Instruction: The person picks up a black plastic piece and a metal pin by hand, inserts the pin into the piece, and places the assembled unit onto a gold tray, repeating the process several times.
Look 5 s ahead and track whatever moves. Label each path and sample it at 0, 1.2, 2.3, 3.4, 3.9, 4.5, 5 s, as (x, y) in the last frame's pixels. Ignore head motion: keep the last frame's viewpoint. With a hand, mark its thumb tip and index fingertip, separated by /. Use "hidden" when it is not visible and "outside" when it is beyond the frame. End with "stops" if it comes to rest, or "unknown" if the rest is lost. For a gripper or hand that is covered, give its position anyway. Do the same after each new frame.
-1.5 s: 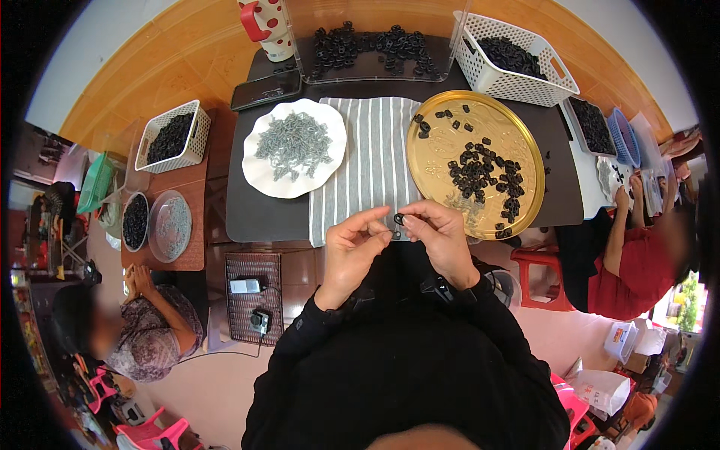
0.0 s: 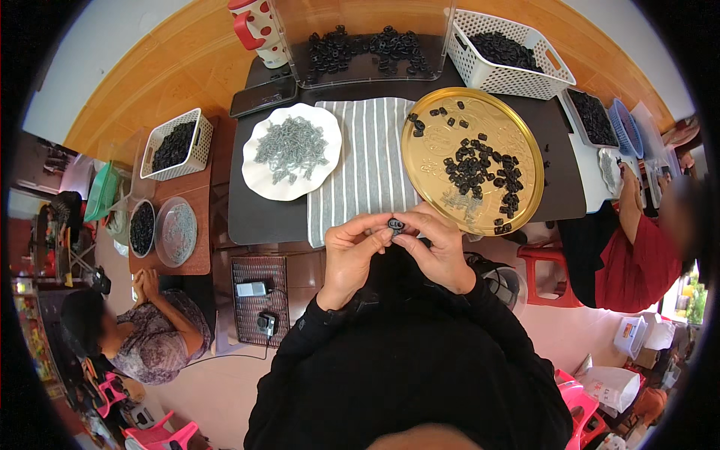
black oval plastic piece: (396, 224) (402, 229) (530, 33) hidden hidden hidden hidden
left hand: (388, 233)/(390, 214) (396, 236)/(398, 219) (398, 229)/(395, 200) (413, 236)/(422, 224) (416, 249)/(422, 237) (420, 238)/(423, 230) (420, 237)/(422, 227)
right hand: (399, 237)/(397, 215) (405, 237)/(405, 216) (541, 52)/(535, 45) (445, 234)/(445, 228) (486, 228)/(484, 225) (490, 207)/(490, 208) (504, 212)/(504, 211)

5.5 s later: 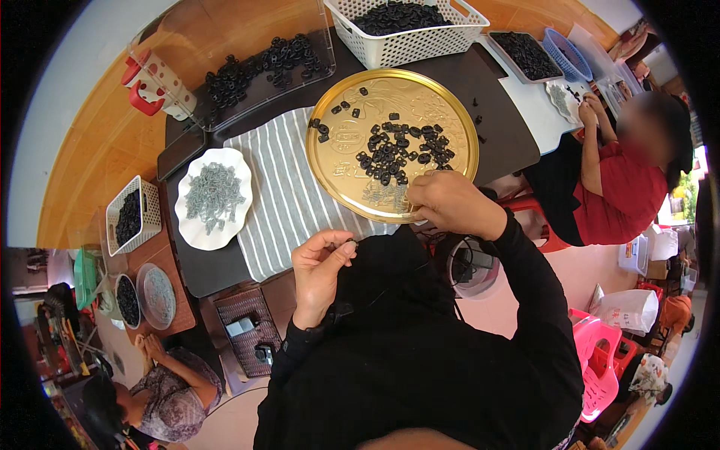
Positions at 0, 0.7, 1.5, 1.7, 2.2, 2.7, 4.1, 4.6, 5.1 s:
small metal pin with black tip: (356, 243) (355, 241) (356, 243) (361, 244) (358, 243) (360, 244) (354, 243) (358, 247) (367, 252)
left hand: (350, 246)/(350, 233) (349, 244)/(349, 232) (351, 246)/(351, 231) (357, 246)/(358, 230) (352, 246)/(354, 231) (354, 245)/(356, 231) (348, 246)/(349, 230) (353, 249)/(355, 234) (363, 256)/(364, 237)
right hand: (421, 211)/(422, 204) (425, 185)/(421, 182) (423, 185)/(420, 182) (392, 220)/(392, 218) (414, 189)/(420, 190) (422, 187)/(417, 186) (432, 233)/(431, 231) (412, 267)/(409, 265) (382, 247)/(374, 234)

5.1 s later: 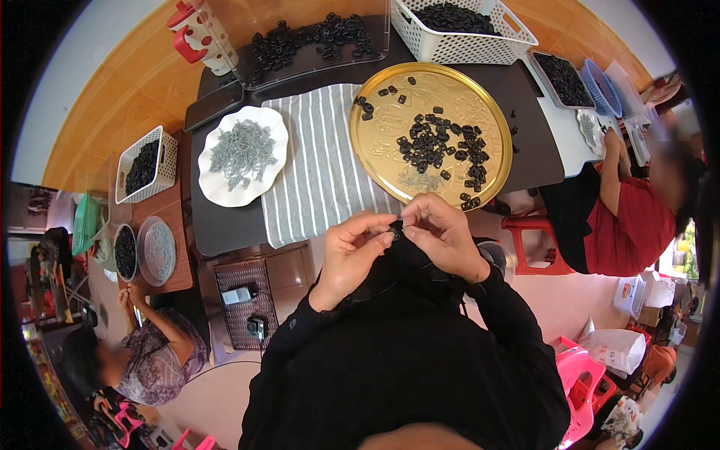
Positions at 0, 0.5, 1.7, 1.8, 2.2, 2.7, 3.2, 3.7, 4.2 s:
small metal pin with black tip: (395, 234) (392, 235) (378, 223) (379, 223) (380, 224) (380, 224) (380, 222) (383, 215) (331, 202)
black oval plastic piece: hidden hidden (458, 163) (459, 164) (461, 164) (459, 165) (458, 164) (416, 181) (364, 204)
left hand: (390, 237)/(394, 219) (388, 241)/(395, 222) (371, 223)/(376, 212) (372, 225)/(376, 212) (373, 224)/(378, 213) (372, 225)/(377, 213) (373, 224)/(378, 212) (373, 217)/(377, 204) (325, 206)/(325, 191)
right hand: (411, 231)/(405, 217) (402, 236)/(397, 221) (464, 165)/(463, 158) (465, 165)/(463, 159) (467, 169)/(462, 164) (464, 171)/(459, 164) (467, 165)/(462, 158) (424, 192)/(421, 188) (388, 220)/(381, 212)

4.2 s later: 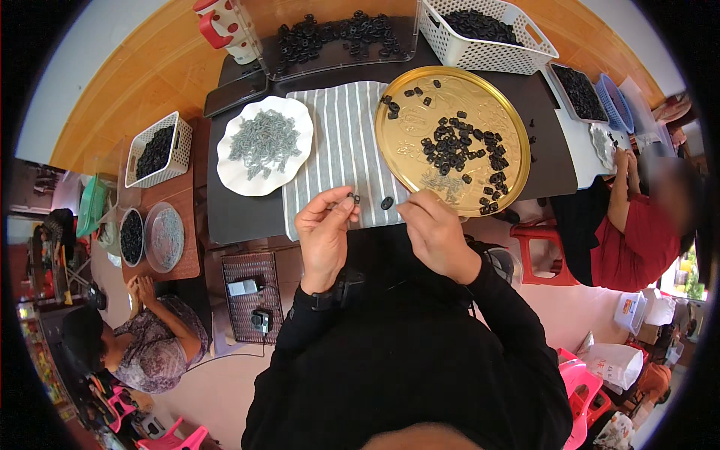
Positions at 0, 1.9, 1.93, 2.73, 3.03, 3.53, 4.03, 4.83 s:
small metal pin with black tip: (354, 198) (370, 216) (370, 215) (371, 215) (372, 214) hidden hidden hidden
black oval plastic piece: (387, 202) (374, 206) (374, 206) (371, 207) (374, 208) (378, 211) (380, 213) (382, 220)
left hand: (348, 202)/(349, 187) (366, 222)/(368, 203) (367, 221)/(368, 203) (370, 219)/(367, 200) (367, 218)/(365, 199) (370, 221)/(370, 199) (373, 223)/(371, 200) (377, 227)/(376, 213)
right hand: (410, 219)/(404, 211) (383, 208)/(372, 200) (383, 209)/(372, 201) (380, 216)/(370, 201) (381, 219)/(372, 195) (384, 221)/(376, 198) (385, 224)/(380, 200) (388, 226)/(384, 207)

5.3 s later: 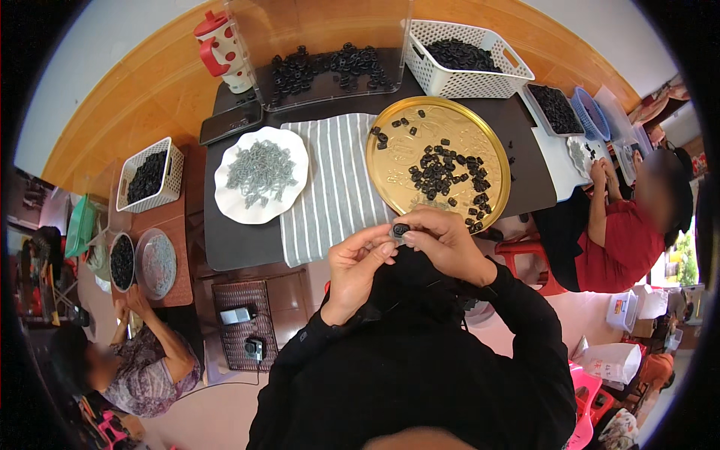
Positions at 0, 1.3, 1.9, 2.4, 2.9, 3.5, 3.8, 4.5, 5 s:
left hand: (388, 245)/(389, 225) (345, 210)/(349, 198) (343, 206)/(345, 196) (342, 208)/(343, 197) (403, 246)/(414, 225) (372, 234)/(375, 221) (374, 231)/(378, 216) (421, 208)/(429, 199) (440, 203)/(441, 203)
right hand: (408, 240)/(398, 227) (465, 143)/(460, 143) (444, 163)/(437, 154) (443, 167)/(443, 163) (418, 244)/(416, 236) (478, 203)/(475, 198) (469, 210)/(465, 203) (461, 202)/(455, 187) (455, 201)/(454, 182)

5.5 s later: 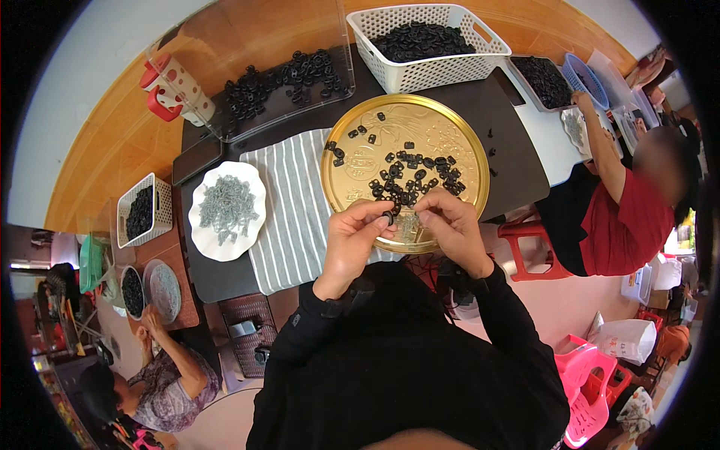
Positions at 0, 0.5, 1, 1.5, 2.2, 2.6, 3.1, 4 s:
black oval plastic piece: (388, 216) (356, 224) (324, 233) stops
small metal pin with black tip: hidden hidden hidden (385, 199) (379, 229) (372, 242) (370, 245) (316, 245)
left hand: (386, 220)/(392, 205) (331, 229)/(334, 220) (388, 211)/(386, 204) (381, 204)/(381, 198) (372, 229)/(375, 220) (367, 243)/(362, 221) (366, 246)/(362, 226) (314, 251)/(308, 235)
right hand: (425, 217)/(418, 210) (438, 212)/(436, 210) (430, 222)/(430, 217) (426, 222)/(425, 217) (396, 225)/(392, 219) (381, 234)/(377, 226) (378, 237)/(372, 228) (380, 224)/(372, 218)

